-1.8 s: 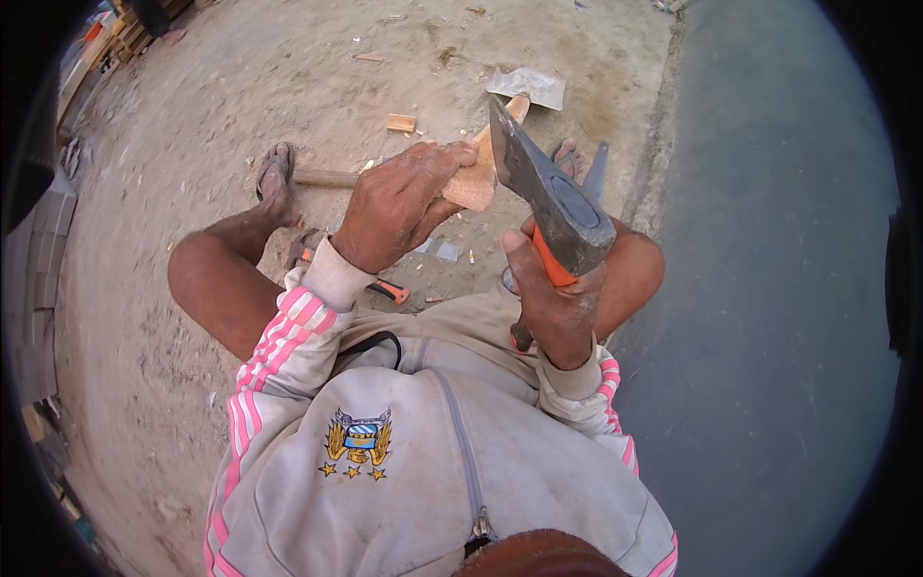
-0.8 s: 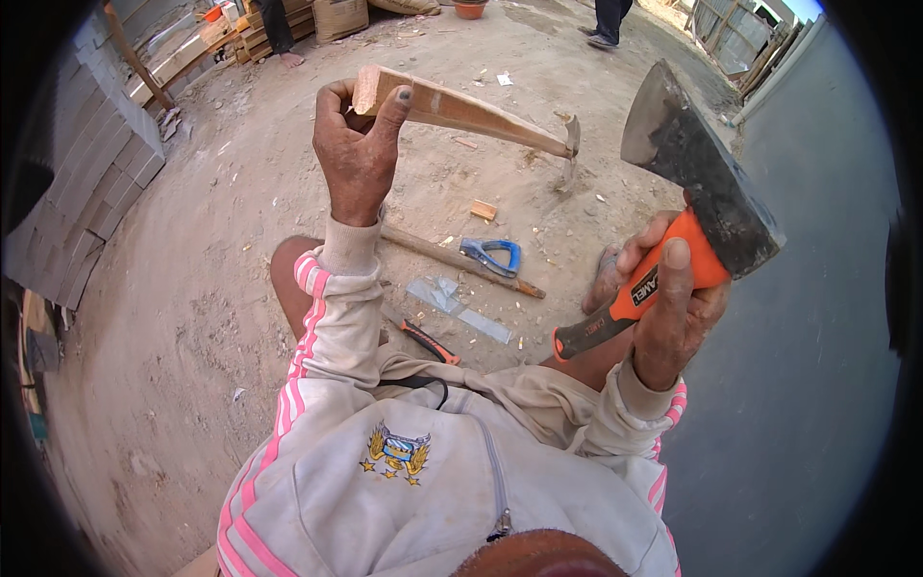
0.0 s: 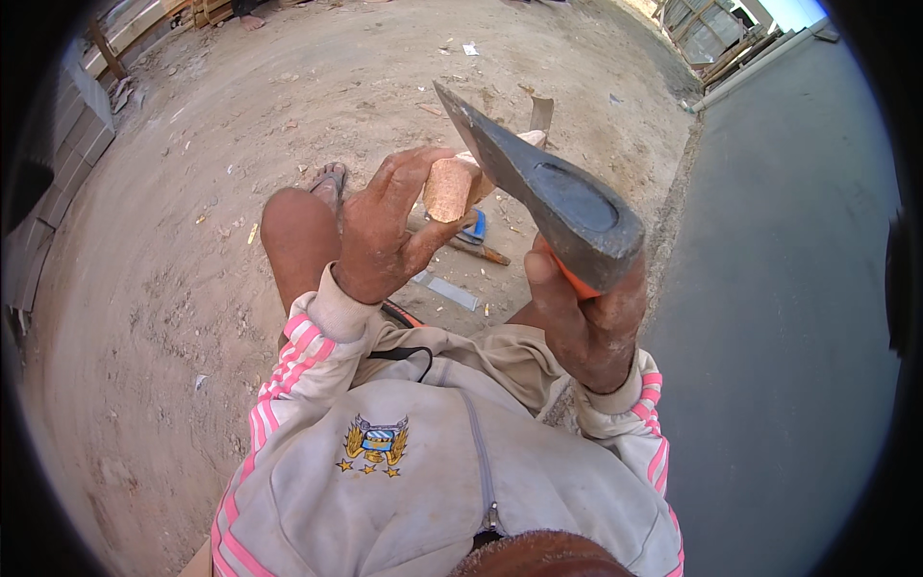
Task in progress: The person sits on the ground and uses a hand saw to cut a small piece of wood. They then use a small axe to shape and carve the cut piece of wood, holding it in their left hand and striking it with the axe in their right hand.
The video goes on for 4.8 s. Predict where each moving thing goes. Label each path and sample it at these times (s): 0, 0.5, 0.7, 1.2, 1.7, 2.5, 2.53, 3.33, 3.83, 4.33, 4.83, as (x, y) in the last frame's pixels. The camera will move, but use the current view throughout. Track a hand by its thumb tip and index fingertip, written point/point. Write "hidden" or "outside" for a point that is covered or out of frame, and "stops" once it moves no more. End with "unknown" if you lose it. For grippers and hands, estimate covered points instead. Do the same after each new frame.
axe with orange and black handle: (574, 231) (641, 283) (599, 264) (644, 292) (640, 297) (616, 251) (627, 257) (653, 264) (608, 234) (626, 262) (592, 234)
shovel with wooden handle: (467, 176) (504, 186) (504, 196) (523, 187) (541, 184) (545, 188) (545, 183) (545, 174) (543, 179) (538, 183) (535, 183)
left hand: (470, 216)/(447, 149) (487, 235)/(478, 173) (496, 241)/(492, 177) (507, 236)/(503, 176) (516, 235)/(516, 174) (534, 226)/(535, 174) (533, 224)/(534, 172) (532, 223)/(529, 173) (539, 221)/(533, 171) (528, 226)/(523, 181) (527, 228)/(521, 183)
right hand: (533, 262)/(562, 208) (568, 308)/(599, 267) (555, 302)/(590, 258) (569, 299)/(596, 262) (568, 286)/(597, 254) (579, 273)/(602, 250) (583, 273)/(605, 251) (578, 271)/(605, 244) (570, 259)/(589, 238) (563, 270)/(582, 246) (563, 265)/(580, 243)

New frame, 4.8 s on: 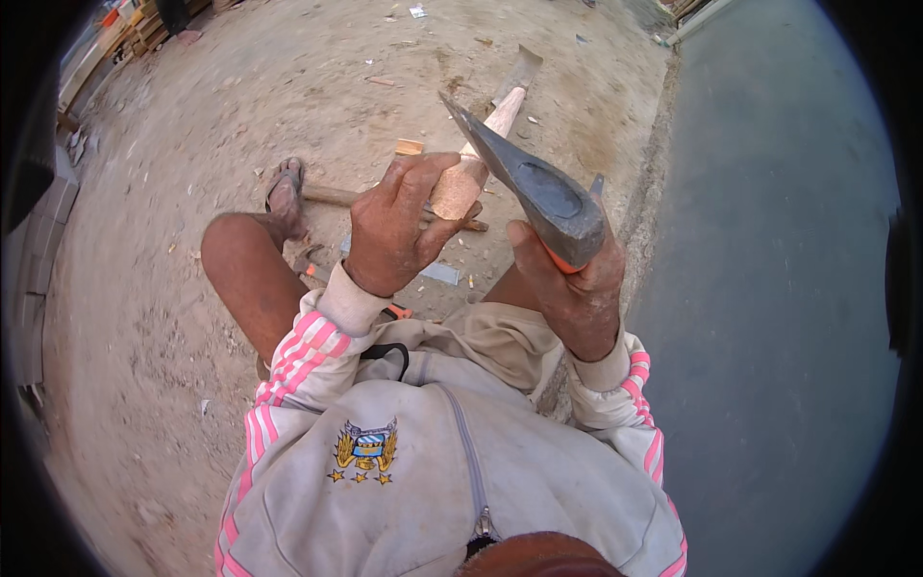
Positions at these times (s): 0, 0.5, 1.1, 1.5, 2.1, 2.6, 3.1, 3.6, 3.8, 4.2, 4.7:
axe with orange and black handle: (551, 209) (608, 225) (577, 187) (624, 225) (571, 185) (589, 211) (601, 183) (571, 183) (567, 191) (561, 185) (573, 195)
shovel with wooden handle: (475, 156) (479, 155) (461, 124) (480, 116) (469, 118) (473, 120) (456, 112) (406, 123) (405, 137) (421, 168) (429, 186)
left hand: (475, 209)/(455, 160) (470, 206)/(453, 155) (459, 165)/(431, 120) (476, 158)/(444, 113) (474, 159)/(442, 118) (473, 158)/(441, 119) (432, 141)/(402, 116) (307, 132)/(292, 136) (313, 156)/(300, 161) (361, 233)/(336, 214) (398, 274)/(382, 251)
right hand: (519, 251)/(536, 222) (528, 243)/(548, 211) (514, 216)/(546, 179) (530, 230)/(565, 202) (515, 213)/(541, 188) (504, 216)/(530, 192) (556, 186)/(567, 169) (606, 138)/(599, 145) (600, 140)/(593, 149) (594, 137)/(587, 148) (605, 146)/(601, 153)

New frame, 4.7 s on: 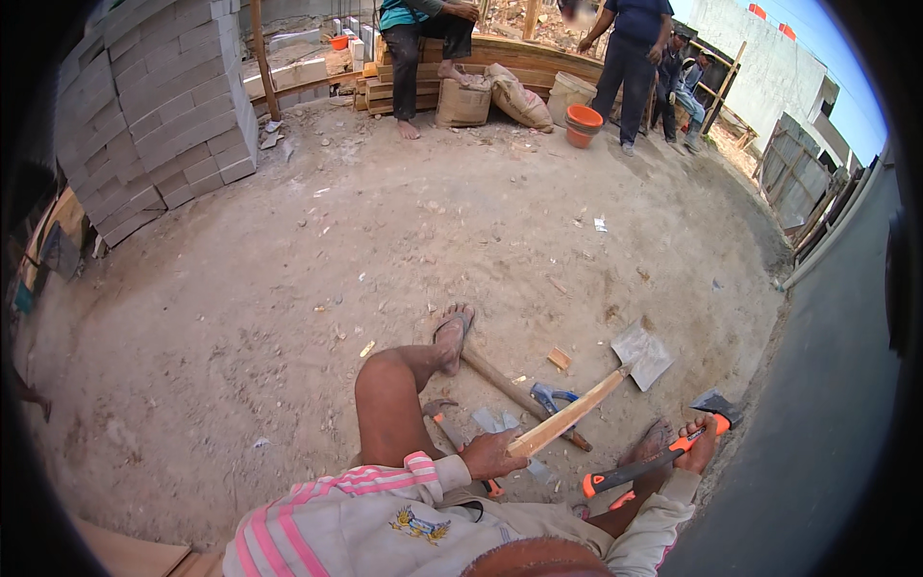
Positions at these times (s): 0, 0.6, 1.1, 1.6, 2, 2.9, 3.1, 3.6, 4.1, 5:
axe with orange and black handle: (675, 447) (684, 473) (693, 491) (686, 491) (684, 476) (614, 406) (618, 406) (617, 411) (594, 409) (579, 410)
shovel with wooden handle: (580, 408) (587, 415) (582, 421) (566, 430) (576, 401) (543, 334) (546, 348) (557, 354) (552, 353) (531, 353)
left hand: (526, 464)/(517, 438) (533, 456)/(527, 474) (590, 422)/(578, 434) (585, 425)/(580, 428) (621, 361)/(613, 351) (557, 302)/(545, 280) (557, 312)/(547, 289) (568, 323)/(560, 299) (558, 319)/(550, 289) (480, 314)/(530, 300)
right hand: (713, 414)/(708, 419) (716, 440)/(712, 433) (735, 457)/(731, 454) (730, 457)/(726, 462) (723, 440)/(718, 441) (598, 420)/(612, 401) (600, 421)/(619, 401) (589, 421)/(607, 406) (580, 424)/(597, 410) (571, 426)/(586, 412)

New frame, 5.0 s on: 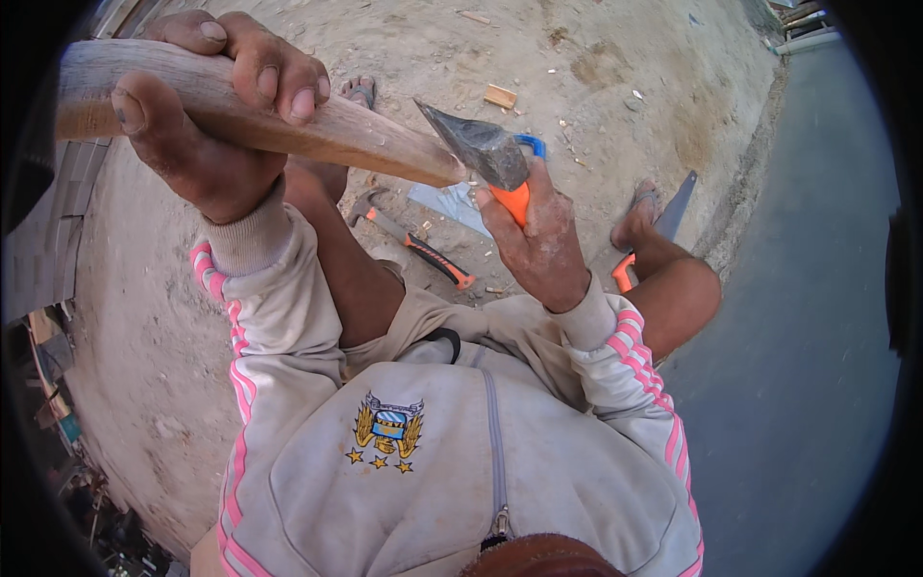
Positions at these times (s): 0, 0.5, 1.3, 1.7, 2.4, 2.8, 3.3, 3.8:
axe with orange and black handle: (493, 166) (541, 161) (556, 172) (538, 171) (486, 174) (472, 180) (484, 172) (493, 151)
shovel with wooden handle: (267, 118) (277, 113) (249, 133) (250, 134) (237, 137) (233, 157) (250, 156) (252, 123)
left hand: (95, 159)/(204, 46) (98, 162)/(210, 43) (84, 261)/(201, 76) (80, 272)/(180, 88) (78, 278)/(169, 106) (96, 303)/(184, 133) (86, 287)/(179, 129) (128, 105)/(194, 46)
right hand: (486, 196)/(508, 168) (500, 197)/(522, 170) (504, 206)/(533, 165) (491, 205)/(516, 179) (480, 198)/(498, 173) (469, 219)/(489, 186) (471, 207)/(493, 183) (471, 189)/(491, 172)

